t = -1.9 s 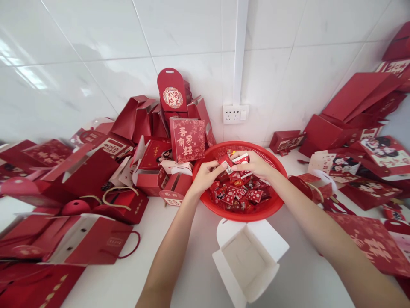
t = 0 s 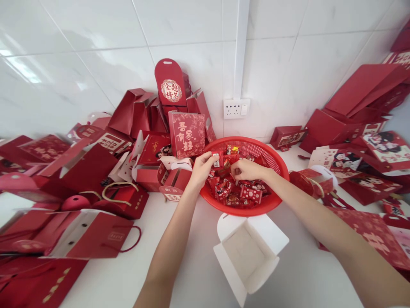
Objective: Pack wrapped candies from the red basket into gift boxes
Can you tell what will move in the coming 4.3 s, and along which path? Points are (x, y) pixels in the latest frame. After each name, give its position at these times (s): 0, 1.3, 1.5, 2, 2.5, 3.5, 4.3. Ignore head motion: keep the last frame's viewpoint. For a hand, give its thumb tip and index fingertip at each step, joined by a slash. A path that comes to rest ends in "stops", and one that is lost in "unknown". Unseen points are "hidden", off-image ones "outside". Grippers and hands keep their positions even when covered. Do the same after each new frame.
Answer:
red candy packet with white label: (217, 159) (217, 160) (217, 160) (218, 160) (219, 160) (222, 168) (214, 167)
small red and yellow wrapped candy: hidden hidden (240, 189) (240, 164) (238, 160) (229, 159) (221, 155)
left hand: (220, 155)/(216, 161) (222, 155)/(218, 161) (223, 156)/(218, 162) (223, 157)/(219, 162) (223, 157)/(220, 162) (225, 160)/(227, 154) (219, 158)/(217, 149)
right hand: (236, 180)/(234, 181) (248, 208)/(243, 204) (246, 196)/(245, 197) (242, 169)/(244, 166) (237, 164)/(243, 159) (231, 161)/(224, 154) (240, 191)/(236, 190)

